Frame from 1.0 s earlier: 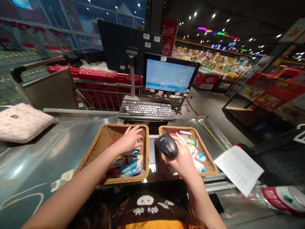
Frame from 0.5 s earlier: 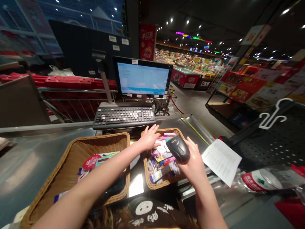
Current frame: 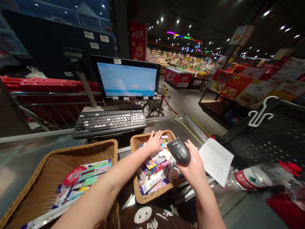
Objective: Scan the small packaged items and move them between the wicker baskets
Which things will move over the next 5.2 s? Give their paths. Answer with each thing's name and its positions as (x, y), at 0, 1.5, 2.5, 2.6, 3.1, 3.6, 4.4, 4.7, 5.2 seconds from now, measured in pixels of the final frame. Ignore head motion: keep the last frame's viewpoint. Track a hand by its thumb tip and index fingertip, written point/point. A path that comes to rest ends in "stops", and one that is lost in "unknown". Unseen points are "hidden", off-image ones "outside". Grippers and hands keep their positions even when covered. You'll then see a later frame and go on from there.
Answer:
black handheld barcode scanner: (179, 151) (146, 152) (117, 168) (115, 168) (106, 170) (103, 172) (128, 168) (158, 159) (170, 152)
green and pink tube pack: hidden (127, 125) (104, 128) (102, 130) (94, 146) (94, 168) (87, 164) stops
left hand: (164, 147)/(162, 143) (114, 133)/(115, 127) (83, 139)/(83, 131) (81, 140)/(81, 133) (78, 157)/(79, 151) (81, 174)/(81, 170) (121, 157)/(123, 152) (140, 159)/(140, 147) (148, 153)/(150, 147)
right hand: (179, 160)/(179, 145) (147, 162)/(145, 143) (122, 179)/(114, 164) (120, 179)/(112, 164) (110, 183)/(104, 167) (106, 184)/(101, 170) (131, 180)/(127, 162) (157, 170)/(158, 151) (170, 161)/(170, 145)

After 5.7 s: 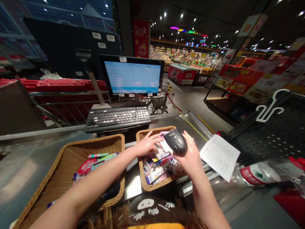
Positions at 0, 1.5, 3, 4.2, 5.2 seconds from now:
black handheld barcode scanner: (176, 142) (175, 147) (119, 152) (96, 168) (175, 148)
white box with red edge: hidden (156, 150) (97, 128) (86, 170) (80, 175)
left hand: (154, 150)/(158, 153) (153, 160)/(155, 142) (88, 138)/(88, 118) (78, 184)/(83, 164) (163, 155)/(160, 136)
right hand: (176, 151)/(177, 137) (176, 155)/(176, 140) (122, 163)/(117, 148) (101, 179)/(95, 167) (174, 157)/(175, 141)

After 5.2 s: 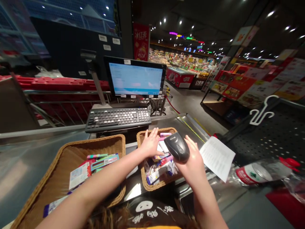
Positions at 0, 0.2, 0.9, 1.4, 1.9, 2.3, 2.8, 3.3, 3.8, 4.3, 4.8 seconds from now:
black handheld barcode scanner: (177, 147) (186, 140) (186, 137) (184, 139) (173, 137) (157, 137) (137, 144) (128, 149) (124, 153) (124, 159) (140, 153)
white box with red edge: hidden hidden (167, 146) (160, 143) (143, 133) (130, 129) (111, 129) (98, 133) (99, 151) (109, 164) (114, 161)
left hand: (164, 155)/(161, 137) (168, 157)/(166, 137) (168, 155)/(164, 140) (157, 152)/(156, 138) (139, 142)/(139, 126) (124, 139)/(125, 123) (105, 139)/(103, 121) (92, 145)/(89, 126) (93, 163)/(93, 146) (104, 176)/(106, 158) (119, 155)/(117, 151)
right hand: (176, 156)/(177, 141) (184, 148)/(185, 135) (186, 145)/(188, 133) (183, 147)/(184, 135) (173, 147)/(173, 131) (159, 147)/(157, 131) (142, 154)/(136, 139) (133, 160)/(126, 148) (128, 165)/(122, 151) (130, 169)/(123, 159) (143, 163)/(140, 150)

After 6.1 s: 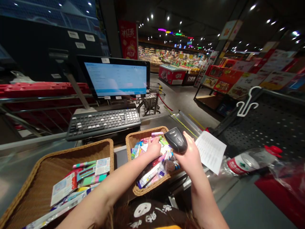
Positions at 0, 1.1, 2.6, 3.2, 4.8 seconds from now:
black handheld barcode scanner: (176, 140) (147, 142) (104, 161) (99, 165) (179, 143)
small pink and cream packet: (163, 144) (126, 117) (84, 157) (82, 186) hidden
left hand: (161, 154)/(161, 149) (114, 120)/(117, 124) (69, 160)/(72, 164) (70, 181)/(78, 180) (167, 157)/(170, 157)
right hand: (175, 149)/(175, 138) (148, 151)/(147, 134) (108, 173)/(102, 159) (104, 176)/(99, 162) (178, 151)/(179, 138)

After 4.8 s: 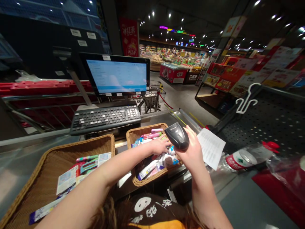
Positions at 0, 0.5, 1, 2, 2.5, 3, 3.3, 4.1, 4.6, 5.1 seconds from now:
black handheld barcode scanner: (177, 136) (175, 138) (166, 137) (125, 136) (118, 141) (108, 148) (99, 152) (111, 152) (156, 135) (165, 130)
long white sachet with blue ends: hidden hidden hidden (106, 113) (97, 114) (88, 133) (87, 151) (80, 162) (76, 168) (76, 168)
left hand: (166, 152)/(169, 152) (156, 153)/(157, 154) unknown
right hand: (176, 144)/(177, 131) (175, 146)/(175, 132) (166, 146)/(166, 132) (130, 145)/(123, 131) (123, 151)/(114, 138) (114, 158)/(106, 146) (103, 162)/(96, 152) (114, 161)/(109, 150) (157, 145)/(157, 131) (166, 138)/(164, 126)

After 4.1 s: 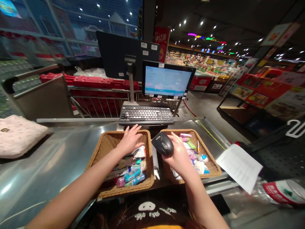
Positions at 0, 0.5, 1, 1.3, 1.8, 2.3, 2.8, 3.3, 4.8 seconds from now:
black handheld barcode scanner: (163, 144) (202, 139) (208, 136) (210, 135) (208, 137) (204, 139) (190, 137) (183, 139) (150, 145)
long white sachet with blue ends: (123, 147) (119, 151) (119, 151) (119, 151) (119, 151) (119, 151) hidden hidden hidden
white box with red edge: hidden (179, 146) (179, 146) (181, 147) (182, 144) (176, 135) (162, 119) (155, 120) (123, 154)
left hand: (143, 144)/(143, 137) (183, 154)/(177, 140) (184, 155)/(174, 142) (184, 155)/(174, 143) (181, 154)/(178, 138) (174, 143)/(172, 129) (157, 127)/(158, 114) (151, 128)/(150, 114) (119, 164)/(120, 148)
right hand: (166, 153)/(161, 143) (203, 148)/(203, 136) (209, 144)/(209, 132) (210, 143)/(210, 132) (209, 145)/(208, 134) (204, 147)/(204, 135) (193, 147)/(189, 134) (186, 149)/(180, 137) (153, 155)/(149, 146)

